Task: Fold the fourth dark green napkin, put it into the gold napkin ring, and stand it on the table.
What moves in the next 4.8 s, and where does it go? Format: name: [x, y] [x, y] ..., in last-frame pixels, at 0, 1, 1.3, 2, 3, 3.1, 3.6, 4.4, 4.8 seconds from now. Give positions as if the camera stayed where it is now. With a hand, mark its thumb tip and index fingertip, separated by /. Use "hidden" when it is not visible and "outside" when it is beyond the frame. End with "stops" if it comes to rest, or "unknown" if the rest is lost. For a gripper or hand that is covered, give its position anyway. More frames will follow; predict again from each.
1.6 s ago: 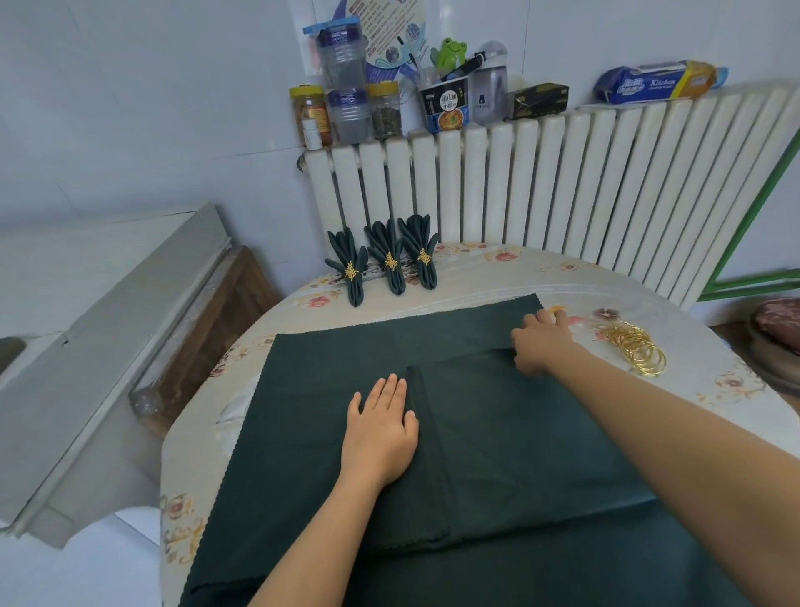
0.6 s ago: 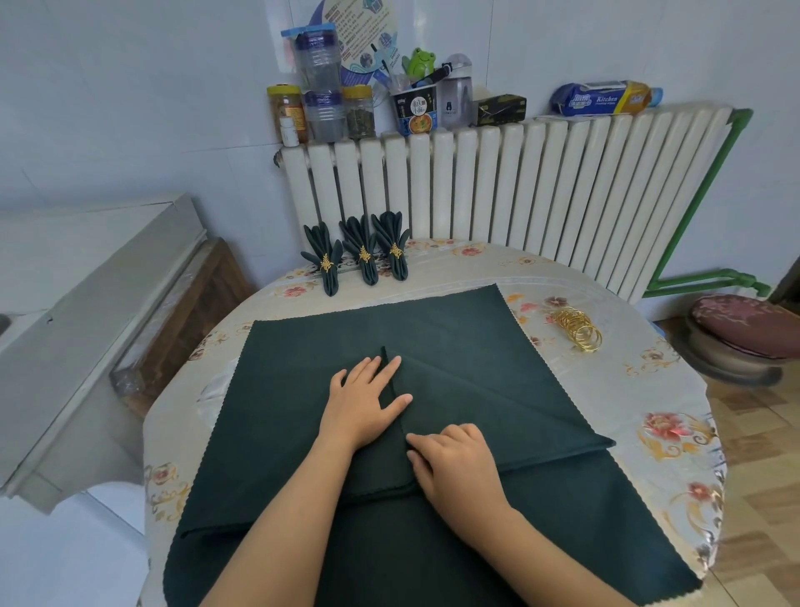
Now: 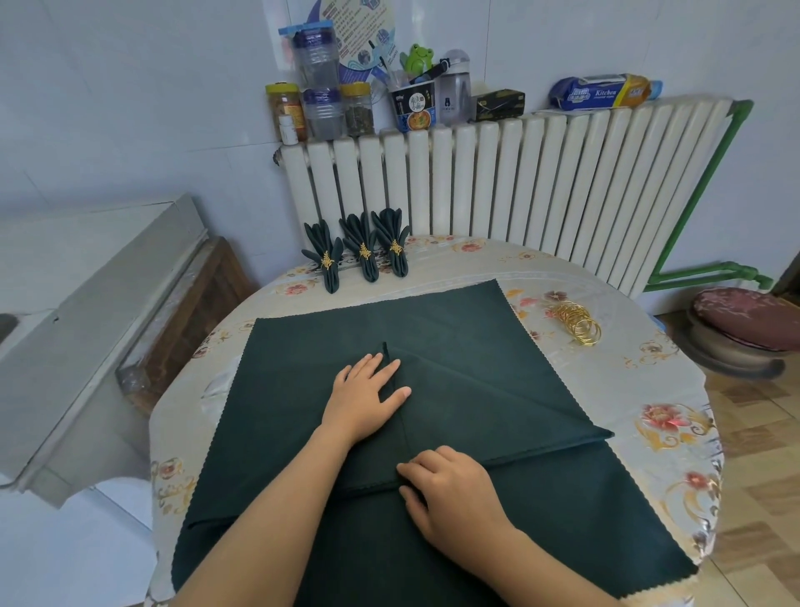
dark green napkin: [410, 432] [398, 415] [419, 414] [433, 413] [427, 411] [426, 412] [433, 418] [418, 431] [399, 421]
left hand: [405, 385]/[397, 356] [326, 423]/[335, 429] [379, 388]/[382, 390] [363, 360]/[377, 344] [400, 459]/[421, 439] [404, 464]/[422, 445] [443, 475]/[424, 464] [439, 489]/[423, 499] [425, 480]/[429, 434]
right hand: [403, 491]/[398, 484] [394, 492]/[410, 490] [396, 489]/[416, 487] [399, 482]/[419, 476] [418, 456]/[426, 448] [433, 461]/[431, 452] [482, 454]/[471, 445] [454, 388]/[446, 381] [409, 397]/[401, 386]

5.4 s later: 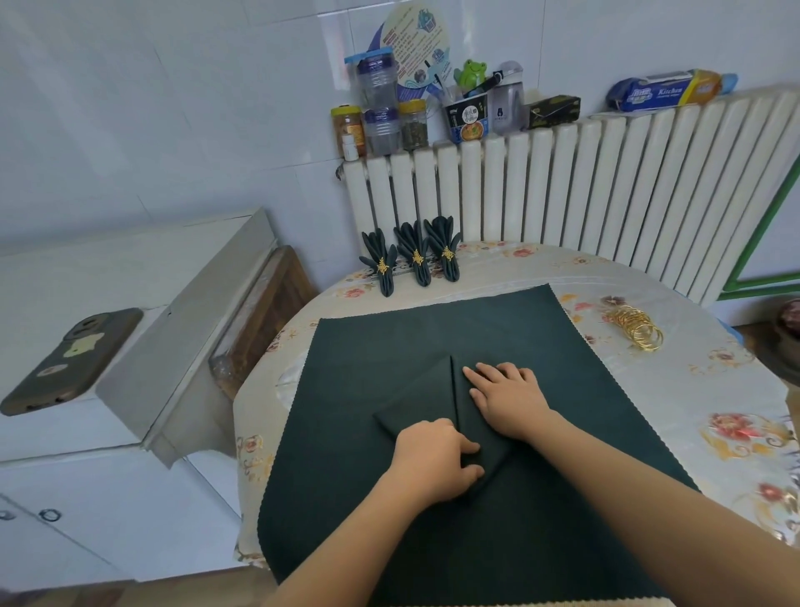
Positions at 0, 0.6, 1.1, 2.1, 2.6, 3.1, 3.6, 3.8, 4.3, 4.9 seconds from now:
dark green napkin: [452, 412] [459, 413] [445, 465] [447, 458] [446, 459] [452, 472] [455, 469] [464, 477] [471, 480] [464, 483]
left hand: [484, 460]/[479, 434] [455, 455]/[481, 444] [497, 484]/[493, 452] [419, 449]/[396, 472] [411, 450]/[388, 459] [478, 430]/[508, 424] [481, 435]/[501, 434] [484, 444]/[500, 439] [466, 464]/[489, 442] [463, 467]/[462, 463]
right hand: [470, 385]/[465, 361] [455, 526]/[459, 501] [547, 507]/[533, 508] [501, 494]/[506, 493] [505, 473]/[494, 469] [499, 473]/[487, 467] [501, 464]/[491, 458] [503, 467]/[495, 454] [496, 514]/[496, 493] [487, 467]/[497, 460]

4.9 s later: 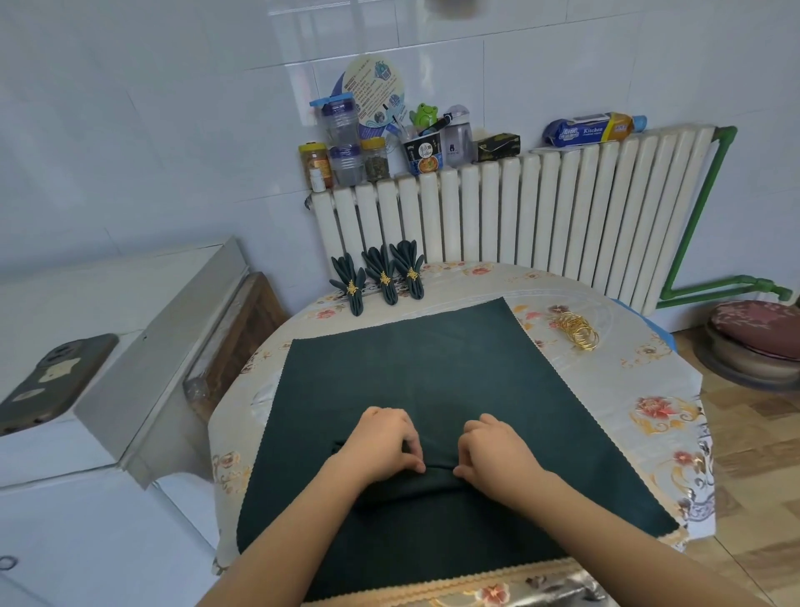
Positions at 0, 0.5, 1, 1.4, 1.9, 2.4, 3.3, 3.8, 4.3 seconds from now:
dark green napkin: [429, 476] [432, 474] [431, 477] [433, 466] [416, 492] [407, 483] [418, 475] [418, 456] [464, 406]
left hand: [428, 461]/[427, 458] [423, 467]/[429, 430] [427, 467]/[418, 448] [414, 439]/[415, 437] [385, 502]/[371, 492] [381, 490]/[352, 461] [403, 474]/[410, 446] [413, 458]/[410, 434] [446, 402]/[446, 396]
right hand: [448, 459]/[458, 453] [454, 469]/[459, 442] [454, 465]/[462, 458] [451, 464]/[455, 454] [455, 500]/[453, 489] [444, 473]/[444, 460] [446, 482]/[457, 486] [442, 487]/[455, 478] [490, 411]/[495, 403]

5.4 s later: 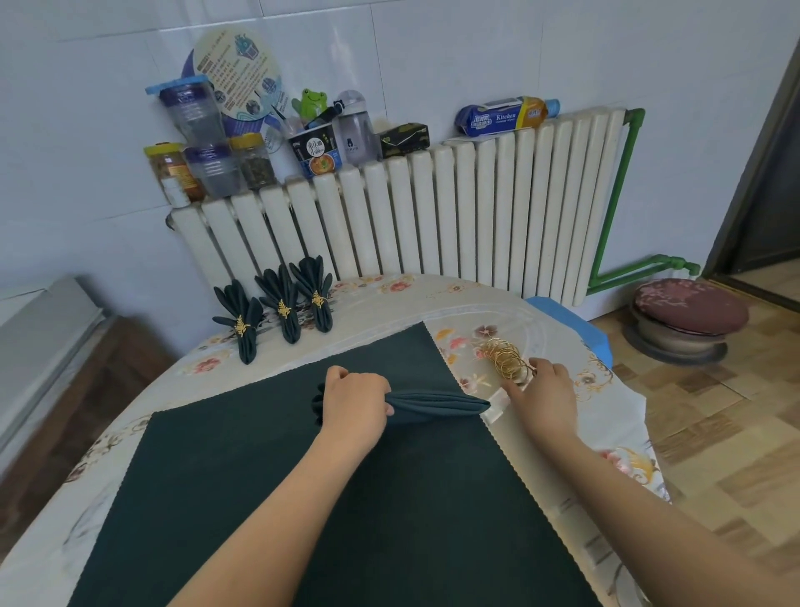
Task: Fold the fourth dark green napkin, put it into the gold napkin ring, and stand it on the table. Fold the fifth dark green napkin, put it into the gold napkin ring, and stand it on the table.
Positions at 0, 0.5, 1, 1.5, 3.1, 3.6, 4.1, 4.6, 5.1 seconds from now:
dark green napkin: [406, 405] [385, 461] [364, 551] [362, 590] [358, 301] [351, 282] stops
gold leaf napkin ring: [519, 373] [481, 458] [408, 551] outside [362, 308] [355, 286] stops
left hand: [375, 387]/[387, 392] [359, 462]/[358, 448] [363, 524]/[368, 514] [348, 560]/[374, 525] [350, 301]/[348, 298] [338, 284]/[338, 279] [333, 291]/[341, 290] [323, 340]/[329, 335] [301, 496]/[309, 489]
right hand: [507, 378]/[530, 361] [462, 489]/[469, 445] [385, 594]/[399, 533] outside/[394, 597] [368, 295]/[365, 301] [360, 274]/[364, 283] [366, 280]/[364, 286] [361, 329]/[359, 324] [356, 494]/[351, 473]

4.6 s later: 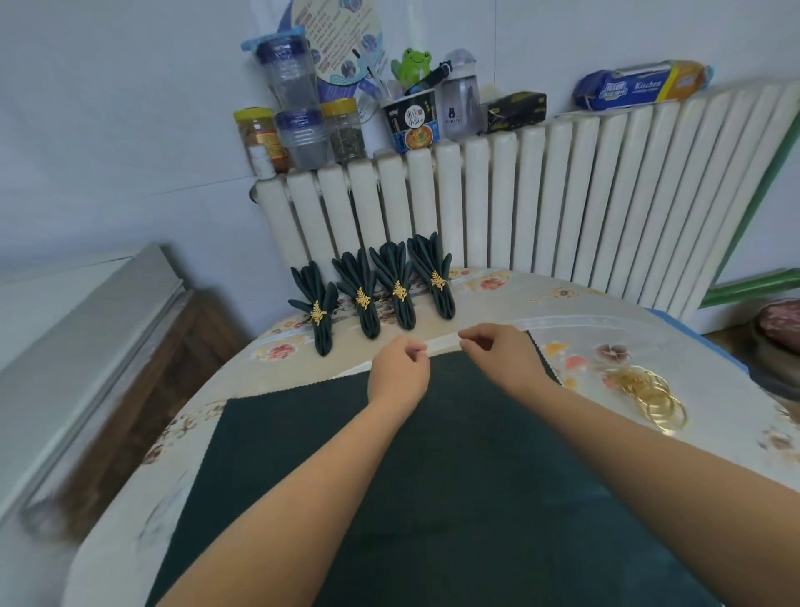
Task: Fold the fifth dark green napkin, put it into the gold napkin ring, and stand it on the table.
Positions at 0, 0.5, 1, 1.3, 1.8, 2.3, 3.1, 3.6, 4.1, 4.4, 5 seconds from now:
dark green napkin: [422, 494] [422, 494] [422, 494] [422, 494] [422, 454] [426, 498] [422, 498] [426, 505] [433, 505] [424, 501] [462, 493]
left hand: [418, 346]/[423, 341] [407, 559]/[414, 547] outside outside outside outside [287, 469]/[291, 467] [289, 458]/[285, 453] [286, 469]/[269, 459] [219, 501]/[228, 483] outside
right hand: [464, 338]/[459, 331] [478, 571]/[468, 535] outside outside outside outside [459, 412]/[464, 407] [443, 403]/[458, 402] [397, 475]/[396, 459] [396, 494]/[387, 461] outside

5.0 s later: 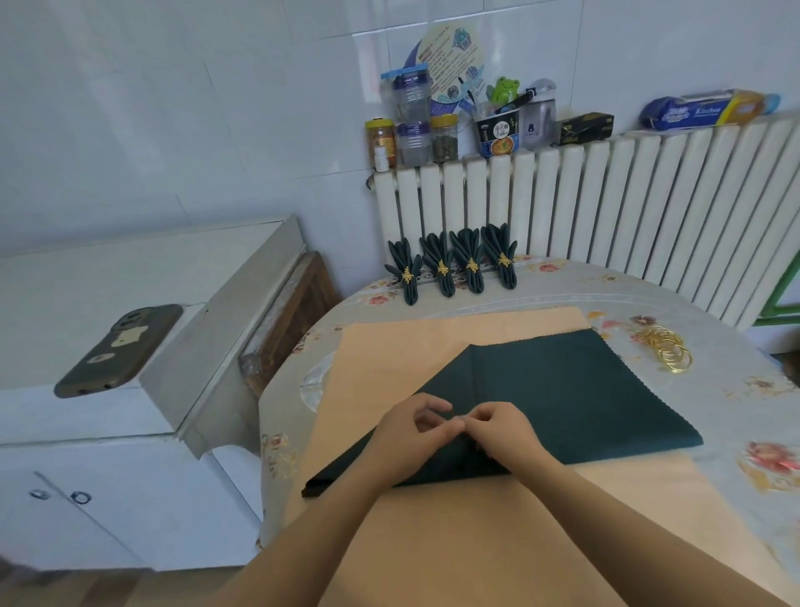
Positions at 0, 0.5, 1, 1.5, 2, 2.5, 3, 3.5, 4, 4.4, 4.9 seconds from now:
dark green napkin: [512, 400] [514, 408] [515, 408] [516, 412] [515, 415] [517, 425] [511, 418] [493, 431] [493, 427] stops
left hand: [458, 420]/[455, 405] [422, 444]/[415, 409] [424, 444]/[415, 409] [471, 384]/[464, 359] [471, 381]/[463, 355] [473, 378]/[465, 352] [477, 373]/[465, 350] [489, 379]/[473, 350] [486, 382]/[475, 357] [476, 380]/[474, 364] [422, 485]/[427, 484]
right hand: [454, 414]/[455, 428] [484, 432]/[469, 426] [481, 469]/[480, 472] [481, 463]/[483, 474] [514, 402]/[504, 394] [549, 342]/[549, 332] [561, 357]/[549, 351] [508, 451]/[502, 441] [486, 467]/[483, 459] [482, 479]/[482, 477] [485, 479]/[495, 481]

